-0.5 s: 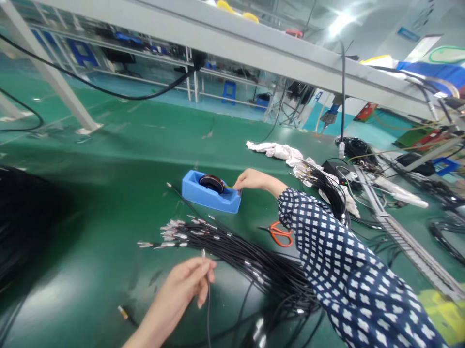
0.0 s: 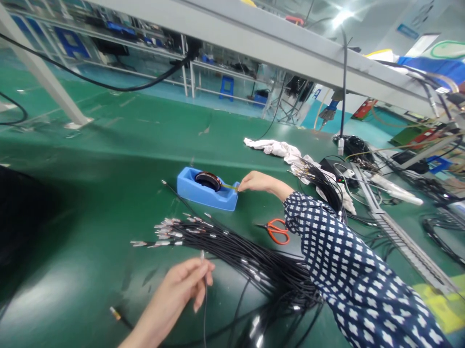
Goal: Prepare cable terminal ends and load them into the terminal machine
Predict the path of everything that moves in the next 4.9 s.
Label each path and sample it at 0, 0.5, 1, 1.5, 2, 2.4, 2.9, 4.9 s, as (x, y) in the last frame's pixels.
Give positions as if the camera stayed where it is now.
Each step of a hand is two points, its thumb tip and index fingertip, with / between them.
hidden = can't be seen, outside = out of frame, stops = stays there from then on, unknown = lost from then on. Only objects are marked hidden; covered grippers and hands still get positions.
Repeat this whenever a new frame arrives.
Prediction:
black cable with metal terminal: (206, 300) (204, 301) (199, 308) (196, 313) (196, 312) (195, 309) (197, 313) hidden
small piece of amber tape: (232, 188) (234, 188) (212, 253) (206, 262) (203, 262) (197, 261) (200, 263) hidden
left hand: (211, 262)/(213, 273) (211, 262)/(215, 272) (204, 264)/(205, 262) (204, 265)/(201, 262) (203, 267)/(199, 273) (198, 261)/(192, 270) (201, 269)/(200, 255) unknown
right hand: (239, 190)/(240, 192) (241, 193)/(241, 194) (216, 245)/(211, 255) (212, 255)/(205, 266) (209, 254)/(201, 264) (198, 267)/(198, 262) (202, 264)/(205, 265) unknown

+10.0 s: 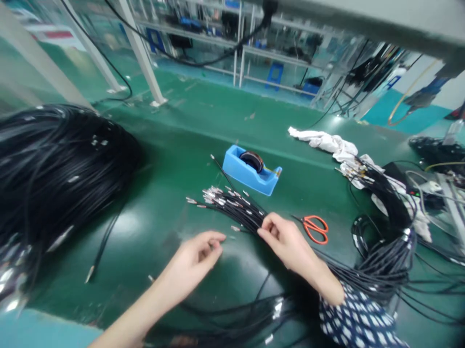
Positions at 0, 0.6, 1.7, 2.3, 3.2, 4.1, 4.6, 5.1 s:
black cable with metal terminal: (254, 232) (241, 243) (252, 251) (246, 255) stops
small piece of amber tape: hidden hidden hidden (271, 172) (277, 173) (262, 221) (253, 234) (249, 230)
left hand: (223, 245)/(224, 239) (223, 201)/(229, 201) (255, 222)/(252, 229) (252, 230)/(251, 239) (249, 228)/(247, 238) (250, 225)/(249, 227) (252, 234)/(247, 239) (247, 226)/(243, 232)
right hand: (260, 230)/(262, 232) (256, 278)/(256, 281) (266, 228)/(262, 229) (278, 170)/(276, 173) (282, 176)/(284, 179) (264, 216)/(263, 223) (258, 231)/(255, 238) (250, 232)/(248, 228)

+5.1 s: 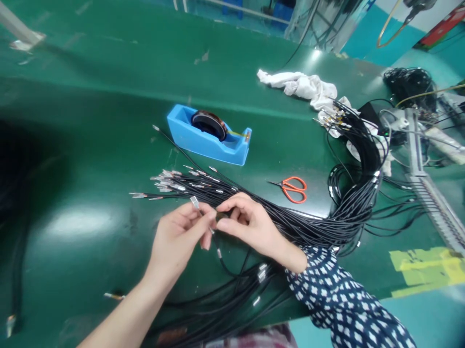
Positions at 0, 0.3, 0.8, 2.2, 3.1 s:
left hand: (215, 211)/(212, 217) (214, 209)/(211, 200) (223, 222)/(223, 205) (216, 215)/(217, 206) (226, 219)/(224, 225)
right hand: (218, 220)/(218, 213) (224, 210)/(226, 215) (223, 214)/(229, 216) (221, 212)/(223, 215) (221, 215)/(223, 215)

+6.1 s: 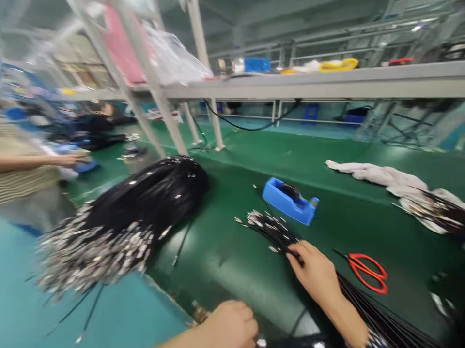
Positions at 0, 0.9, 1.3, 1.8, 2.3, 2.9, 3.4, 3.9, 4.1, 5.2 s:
black cable with metal terminal: (296, 257) (271, 249) (267, 231) (278, 264) (284, 273) (278, 272) (274, 275) (273, 276) (274, 275) (275, 283)
small piece of amber tape: hidden hidden hidden hidden hidden (311, 204) (308, 202) (312, 205) (313, 206) (319, 226)
left hand: (252, 347)/(247, 332) (267, 218)/(278, 233) (275, 228)/(285, 236) (280, 237)/(276, 239) (291, 243)/(286, 248) (285, 243)/(279, 253) (280, 248)/(277, 259) (280, 248)/(277, 258) (280, 248)/(277, 258) (287, 255)/(279, 258)

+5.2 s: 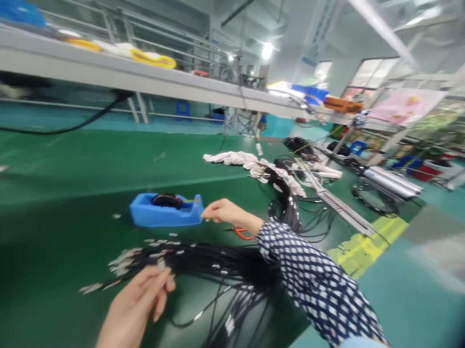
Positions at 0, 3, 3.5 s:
black cable with metal terminal: (169, 314) (159, 300) (161, 305)
small piece of amber tape: (203, 217) (169, 258) (162, 267)
left hand: (173, 273)/(169, 281) (168, 256)/(166, 267) (161, 265)/(156, 279)
right hand: (201, 216)/(203, 221) (165, 252)/(174, 250) (166, 263)/(162, 264)

